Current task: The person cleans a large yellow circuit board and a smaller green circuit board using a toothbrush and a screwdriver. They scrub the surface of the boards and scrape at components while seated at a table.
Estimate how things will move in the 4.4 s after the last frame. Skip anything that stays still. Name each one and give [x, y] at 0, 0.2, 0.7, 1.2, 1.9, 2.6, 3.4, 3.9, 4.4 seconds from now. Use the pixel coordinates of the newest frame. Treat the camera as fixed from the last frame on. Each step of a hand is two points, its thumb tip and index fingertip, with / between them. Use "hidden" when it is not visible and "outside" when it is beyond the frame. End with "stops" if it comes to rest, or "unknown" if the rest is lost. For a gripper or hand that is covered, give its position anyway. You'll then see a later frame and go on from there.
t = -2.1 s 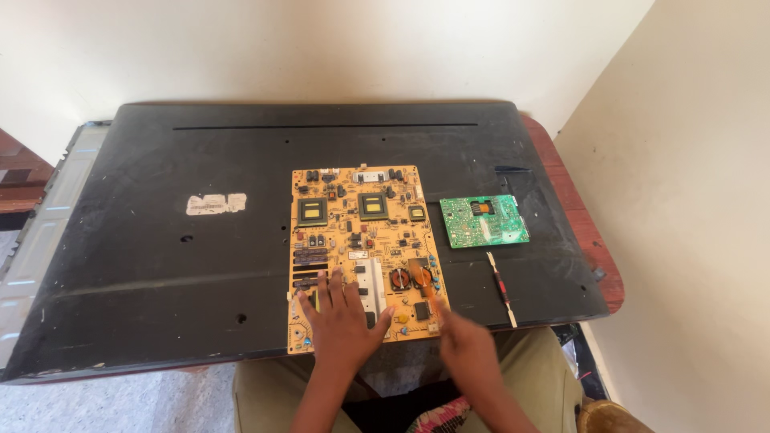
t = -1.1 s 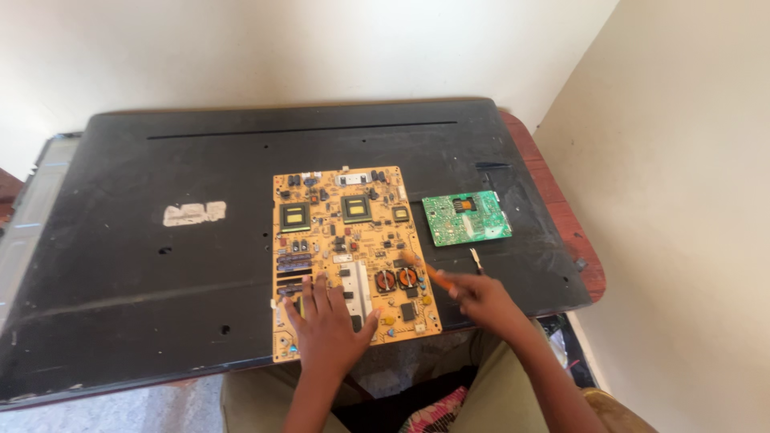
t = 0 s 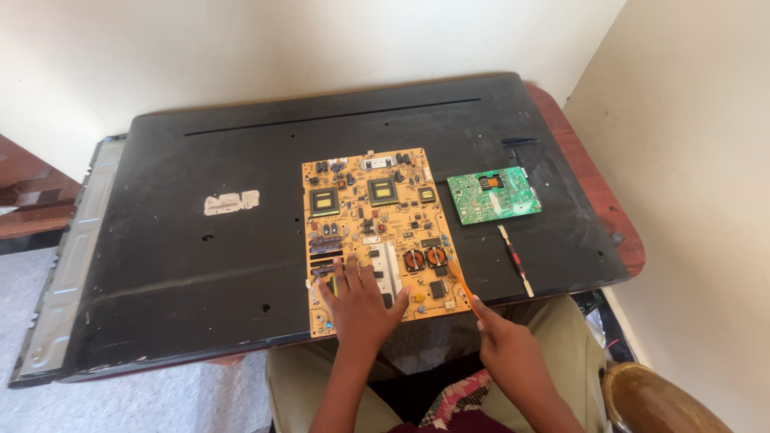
large yellow and teal circuit board: [379, 236] [378, 238] [379, 236] [374, 237] [368, 235] [312, 233] [370, 243] [376, 235] [380, 226]
orange toothbrush: [468, 292] [470, 299] [450, 328] [444, 313] [551, 288] [550, 210] [549, 230] stops
left hand: [404, 290]/[364, 267] [404, 293]/[363, 269] [388, 283]/[366, 269] [383, 281]/[365, 268] [373, 296]/[378, 272] [298, 302]/[288, 285] [368, 319]/[370, 307] [381, 308]/[399, 333] [363, 277]/[337, 247]
right hand: [483, 327]/[476, 300] [483, 326]/[476, 297] [470, 364]/[453, 322] [465, 360]/[449, 310] [553, 325]/[560, 291] [556, 230]/[562, 211] [411, 333]/[424, 288] [425, 319]/[431, 277] [428, 314]/[435, 269]

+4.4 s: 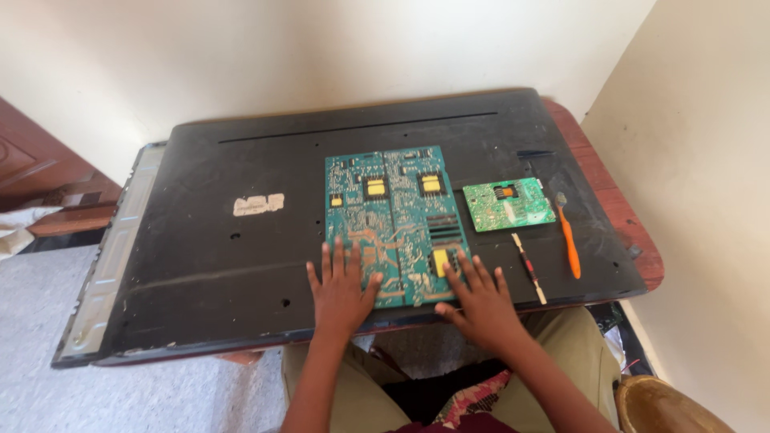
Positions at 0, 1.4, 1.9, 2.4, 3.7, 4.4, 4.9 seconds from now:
small green circuit board: [509, 204] [492, 195] [444, 180] hidden hidden hidden hidden
red and black double-ended metal scraper: [529, 267] hidden hidden hidden [495, 183] [403, 270] [405, 276]
left hand: [377, 271]/[354, 242] [316, 204]/[319, 224] [302, 206]/[315, 229] [311, 208]/[318, 230] [363, 231]/[352, 205] [364, 272]/[351, 231] [362, 276]/[352, 242]
right hand: [440, 309]/[447, 266] [516, 192]/[537, 192] [449, 183]/[449, 190] [446, 198]/[447, 199] [493, 180]/[494, 177] [388, 262]/[387, 262] [392, 267]/[384, 259]

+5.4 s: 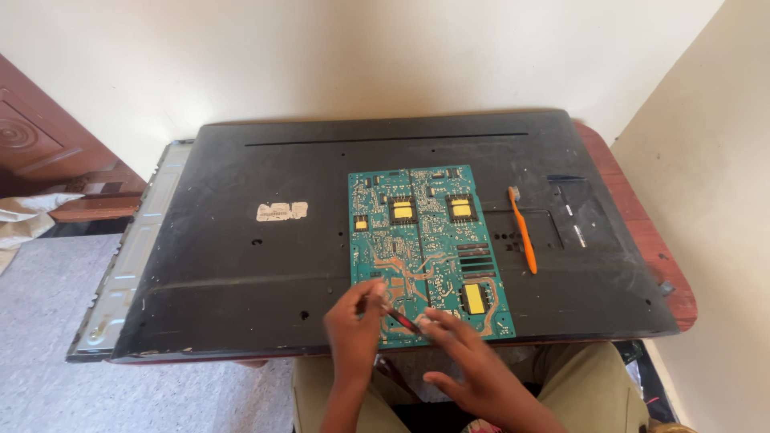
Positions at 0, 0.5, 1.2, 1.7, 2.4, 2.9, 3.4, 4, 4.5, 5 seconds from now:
red and black double-ended metal scraper: [402, 319] [428, 310] [429, 316] [432, 316] [437, 309] [441, 311] [436, 311] [432, 311] [436, 312] [449, 318]
left hand: [379, 287]/[382, 283] [419, 325]/[411, 307] [405, 316]/[376, 271] [414, 333]/[387, 273] [416, 335]/[386, 273] [415, 339]/[394, 279] [415, 335]/[396, 277] [415, 334]/[397, 278] [417, 341]/[395, 278] [418, 344]/[396, 279]
right hand: [428, 378]/[424, 327] [415, 308]/[414, 293] [417, 314]/[418, 305] [420, 312]/[421, 302] [426, 300]/[426, 300] [422, 303]/[425, 303] [421, 306]/[427, 307] [419, 305]/[426, 306] [417, 305]/[423, 305] [431, 314]/[436, 315]

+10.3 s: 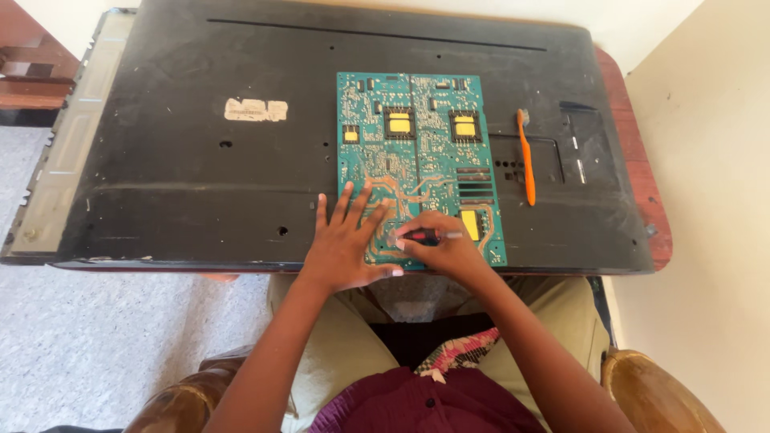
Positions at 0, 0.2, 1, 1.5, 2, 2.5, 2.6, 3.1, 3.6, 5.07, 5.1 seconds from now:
red and black double-ended metal scraper: [427, 237] [431, 223] [434, 247] [430, 252] [429, 255] [430, 251] [430, 245] [432, 255] stops
right hand: [402, 247]/[402, 234] [409, 234]/[409, 232] [406, 249]/[412, 246] [405, 248]/[412, 243] [409, 249]/[414, 242] [407, 246]/[412, 241] [404, 250]/[408, 245] [403, 252]/[410, 245] [404, 257]/[408, 249] [408, 251]/[415, 244] [410, 250]/[415, 243]

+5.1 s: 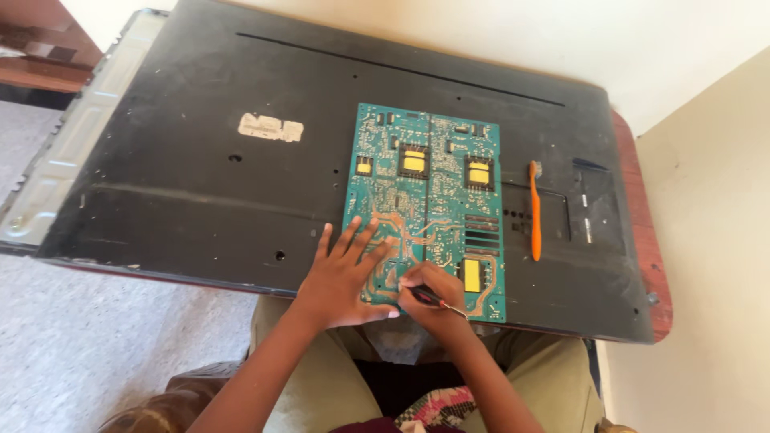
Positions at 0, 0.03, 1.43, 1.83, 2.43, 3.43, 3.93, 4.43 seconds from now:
red and black double-ended metal scraper: [428, 297] [428, 295] [430, 293] [432, 299] [437, 312] [432, 284] [432, 290] [423, 280]

